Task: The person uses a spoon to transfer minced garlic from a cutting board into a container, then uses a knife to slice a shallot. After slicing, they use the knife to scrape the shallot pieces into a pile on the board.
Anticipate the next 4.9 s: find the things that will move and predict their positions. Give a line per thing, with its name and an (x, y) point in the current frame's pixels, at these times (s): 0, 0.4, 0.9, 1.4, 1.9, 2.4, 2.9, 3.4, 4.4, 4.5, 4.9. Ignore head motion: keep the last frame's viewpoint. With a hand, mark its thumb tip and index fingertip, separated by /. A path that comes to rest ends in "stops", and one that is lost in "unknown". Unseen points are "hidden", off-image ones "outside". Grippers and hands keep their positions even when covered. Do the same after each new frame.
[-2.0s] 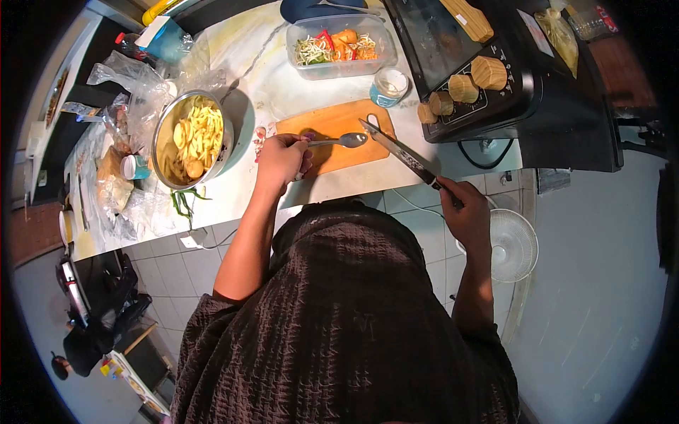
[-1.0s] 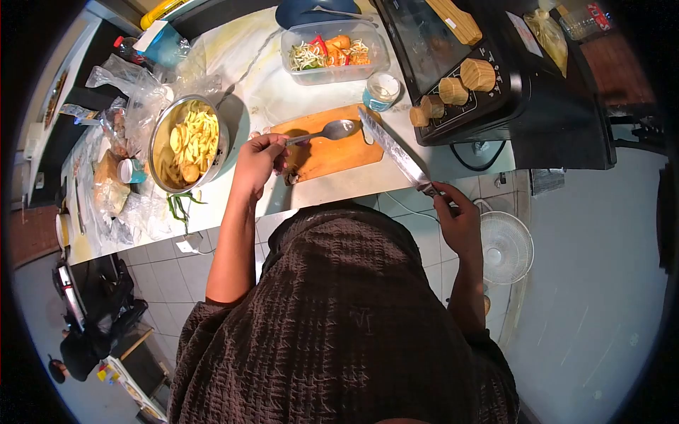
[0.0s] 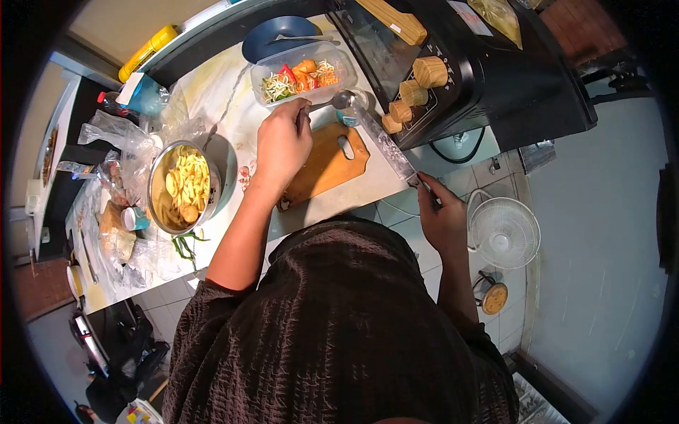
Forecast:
kitchen knife: (397, 160) (396, 159) (399, 153) (400, 155) (397, 154) (394, 152) (397, 153) (396, 156) (393, 146) (396, 144) (391, 147)
left hand: (305, 108)/(304, 101) (300, 108)/(302, 100) (302, 114)/(304, 109) (300, 115)/(302, 108) (303, 120)/(305, 113) (295, 119)/(297, 113) (294, 119)/(298, 108) (279, 140)/(301, 118) (277, 122)/(297, 106) stops
right hand: (421, 187)/(421, 173) (421, 187)/(421, 173) (418, 179)/(418, 164) (420, 181)/(422, 166) (418, 182)/(419, 166) (416, 183)/(418, 168) (417, 184)/(419, 169) (419, 187)/(421, 171) (417, 172)/(417, 156) (415, 172)/(415, 156) (411, 177)/(412, 159)

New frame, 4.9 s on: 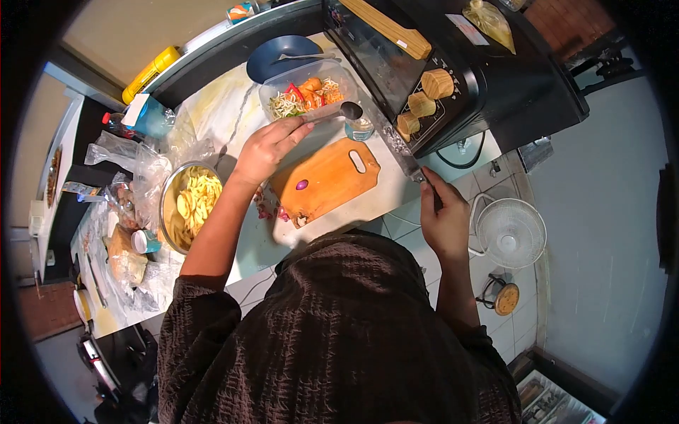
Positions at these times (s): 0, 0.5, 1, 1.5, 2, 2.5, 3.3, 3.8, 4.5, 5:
metal spoon: (333, 114) (336, 112) (337, 116) (308, 124) (294, 173) (291, 206) (294, 202) (297, 198) (307, 181) (321, 167)
kitchen knife: (404, 157) (401, 159) (404, 154) (395, 165) (395, 191) (369, 195) (366, 203) (366, 202) (384, 200) (398, 195)
left hand: (290, 136)/(311, 120) (290, 136)/(313, 121) (295, 139)/(317, 123) (275, 148)/(288, 129) (267, 188)/(269, 181) (272, 213)/(268, 211) (277, 209)/(275, 207) (277, 208)/(277, 207) (280, 188)/(284, 186) (291, 173)/(294, 170)
right hand: (426, 184)/(424, 167) (423, 185)/(423, 170) (427, 183)/(427, 165) (422, 198)/(423, 181) (423, 219)/(423, 207) (401, 213)/(395, 201) (401, 217)/(394, 206) (399, 221)/(393, 209) (414, 225)/(411, 210) (424, 229)/(424, 214)

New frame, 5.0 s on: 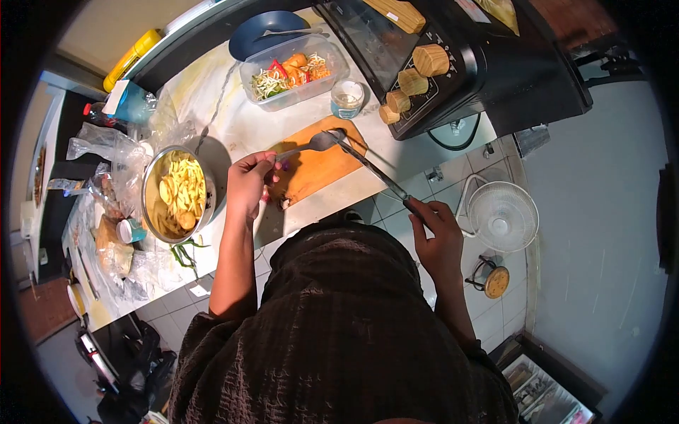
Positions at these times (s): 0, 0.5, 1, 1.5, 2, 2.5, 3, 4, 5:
metal spoon: (303, 147) (300, 134) (314, 95) (310, 90) (249, 147) (252, 164) (250, 168) (195, 207) (194, 204)
kitchen knife: (385, 178) (394, 172) (387, 151) (392, 151) (351, 167) (330, 174) (318, 171) (318, 158) (325, 164)
left hand: (272, 154)/(276, 151) (267, 142)/(272, 139) (287, 99)/(289, 96) (282, 100)/(283, 94) (229, 167)/(229, 163) (239, 185)/(239, 183) (243, 193)/(236, 187) (186, 224)/(182, 231) (289, 161)/(282, 163)
right hand: (413, 214)/(413, 198) (423, 212)/(426, 198) (413, 189)/(418, 175) (418, 186)/(421, 170) (377, 198)/(382, 183) (355, 199)/(362, 198) (337, 201)/(346, 197) (344, 181)/(348, 175) (347, 192)/(358, 188)

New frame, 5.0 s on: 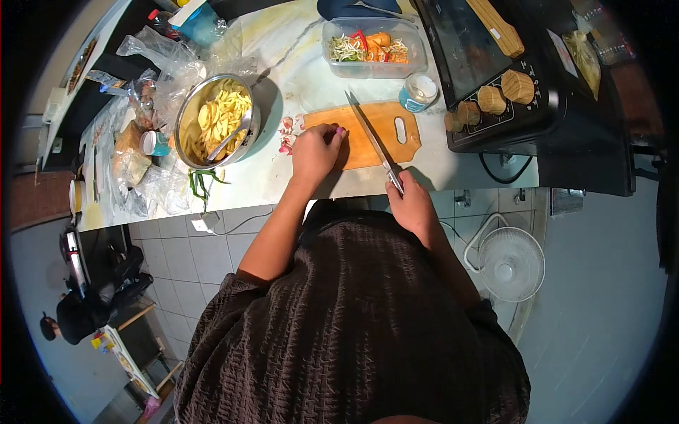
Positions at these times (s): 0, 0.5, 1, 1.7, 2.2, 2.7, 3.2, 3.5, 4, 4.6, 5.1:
left hand: (342, 129)/(334, 129) (345, 134)/(334, 133) (349, 141)/(343, 128) (345, 144)/(348, 119) (341, 139)/(348, 131) stops
right hand: (388, 180)/(398, 181) (387, 175)/(397, 178) (394, 172)/(401, 179) (400, 159)/(409, 158) (398, 159)/(408, 158) (394, 168)/(406, 166) (393, 169)/(408, 165) (389, 168)/(405, 165) (387, 166)/(402, 162) (384, 164)/(398, 161) (382, 163)/(395, 161)

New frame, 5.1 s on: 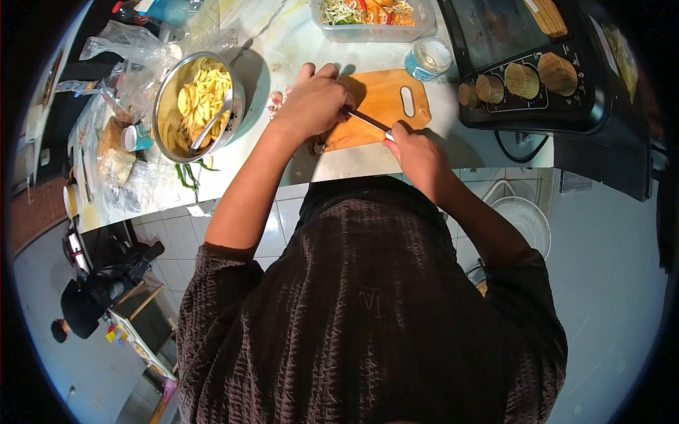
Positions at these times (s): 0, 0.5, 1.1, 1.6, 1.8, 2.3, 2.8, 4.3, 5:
kitchen knife: (367, 121) (387, 130) (404, 149) (420, 125) (419, 122) (415, 122) (389, 129) (382, 119) (393, 122)
peeled purple shallot: (346, 111) (344, 111) (345, 108) (349, 103) (351, 101) (364, 104) stops
left hand: (341, 118)/(349, 106) (339, 117)/(346, 106) (339, 121)/(355, 91) (350, 105)/(333, 105) (354, 102)/(338, 104) (367, 114)/(354, 106) (365, 110)/(357, 107) (360, 114)/(364, 107) (361, 113)/(366, 106)
right hand: (386, 140)/(401, 138) (411, 157)/(424, 151) (430, 181)/(442, 181) (438, 163)/(445, 171) (437, 159)/(444, 167) (431, 158)/(439, 169) (405, 170)/(414, 172) (407, 153)/(421, 155) (415, 158)/(428, 159)

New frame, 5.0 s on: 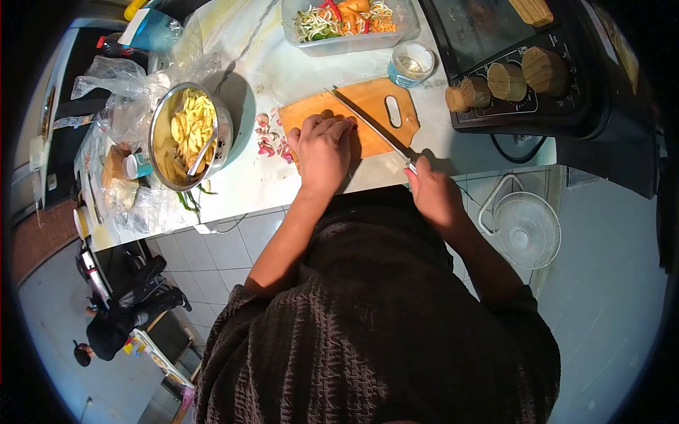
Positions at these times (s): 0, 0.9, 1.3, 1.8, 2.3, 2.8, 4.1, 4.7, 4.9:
kitchen knife: (381, 134) (367, 130) (366, 132) (364, 131) (359, 125) (368, 129) (353, 123) (362, 128) (361, 130)
right hand: (405, 169)/(420, 169) (392, 166)/(407, 170) (392, 167)/(407, 169) (390, 166)/(407, 168) (386, 157)/(401, 157) (393, 165)/(408, 166) (379, 153)/(395, 153) (390, 164)/(405, 164) (389, 164)/(403, 166)

